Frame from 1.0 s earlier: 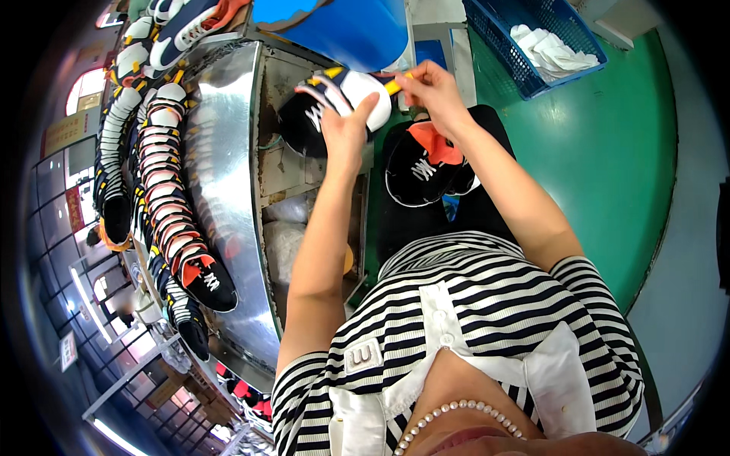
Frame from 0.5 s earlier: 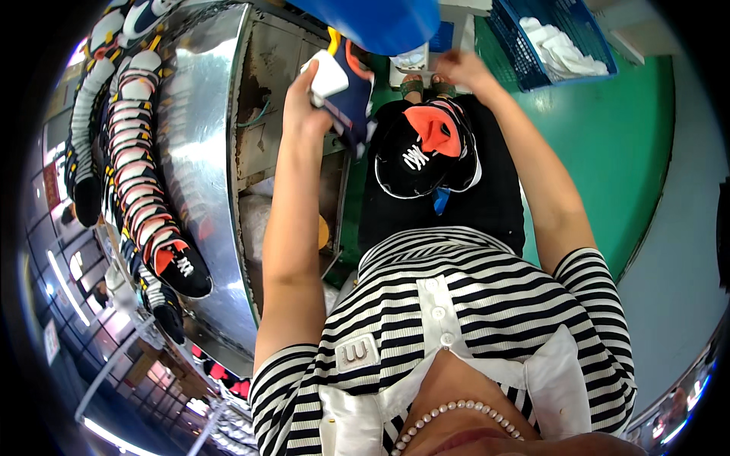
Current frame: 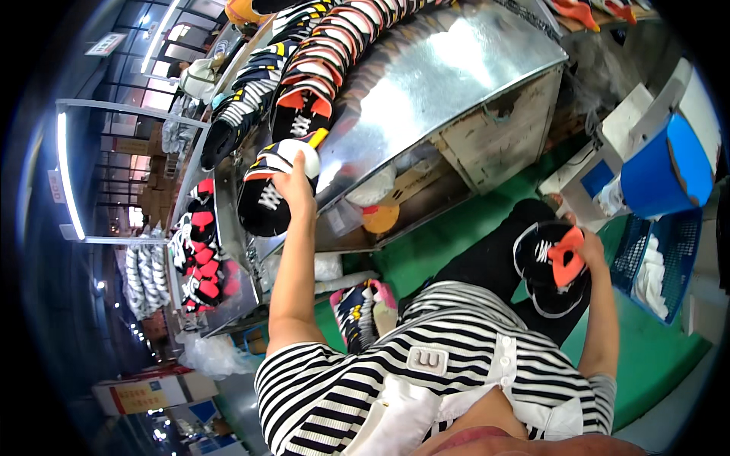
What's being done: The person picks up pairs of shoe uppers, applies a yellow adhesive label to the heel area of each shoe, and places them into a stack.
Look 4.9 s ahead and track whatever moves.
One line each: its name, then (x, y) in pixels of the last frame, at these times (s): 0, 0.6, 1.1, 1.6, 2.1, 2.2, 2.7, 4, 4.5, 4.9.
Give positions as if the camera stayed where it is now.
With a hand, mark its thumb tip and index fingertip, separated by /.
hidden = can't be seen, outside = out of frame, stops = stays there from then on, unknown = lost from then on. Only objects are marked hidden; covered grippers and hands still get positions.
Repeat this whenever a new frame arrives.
black and navy shoe upper with white heel: (277, 186) (303, 141) stops
black and navy shoe upper with orange lining: (547, 254) (557, 256) (553, 251) (611, 265) (587, 274) (583, 264) (613, 205) (596, 206) (601, 199) (566, 233)
nested bunch of black and navy shoe uppers: (559, 299) (542, 303) (554, 292) (631, 299) (610, 308) (594, 306) (614, 276) (614, 276) (612, 253) (604, 246)
left hand: (309, 146)/(299, 139) (449, 200)/(454, 189) (581, 263)/(570, 255) (600, 309)/(609, 289) (580, 301)/(589, 282) (588, 266)/(590, 259) (609, 201)/(608, 196) (605, 216)/(603, 201) (599, 164)/(602, 168) (583, 232)/(580, 212)
right hand: (578, 253)/(585, 226) (585, 257)/(600, 251) (592, 252)/(611, 255) (647, 289)/(643, 282) (633, 279)/(638, 273) (635, 284)/(640, 276) (618, 218)/(610, 219) (614, 222)/(617, 222) (630, 200)/(626, 206) (627, 225)/(618, 224)

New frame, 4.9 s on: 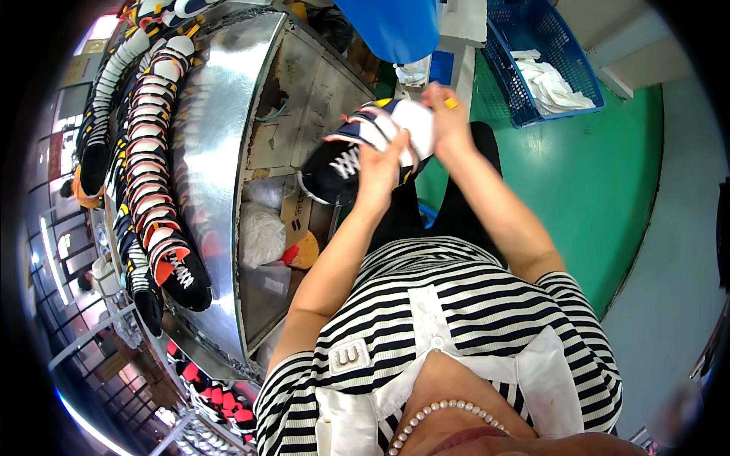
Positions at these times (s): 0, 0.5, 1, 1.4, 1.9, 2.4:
black and navy shoe upper with orange lining: (348, 163) (313, 106) (321, 120) (413, 161) (234, 263) (184, 295)
nested bunch of black and navy shoe uppers: (394, 131) (356, 82) (370, 99) (410, 126) (199, 284) (167, 269)
left hand: (394, 134)/(382, 120) (387, 89)/(374, 76) (375, 76)/(369, 71) (380, 78)/(399, 72) (234, 231)/(227, 211) (169, 262)/(175, 264)
right hand: (438, 81)/(432, 89) (419, 78)/(421, 79) (422, 64)/(423, 65) (429, 53)/(428, 57) (412, 137)/(414, 142) (346, 148)/(350, 150)

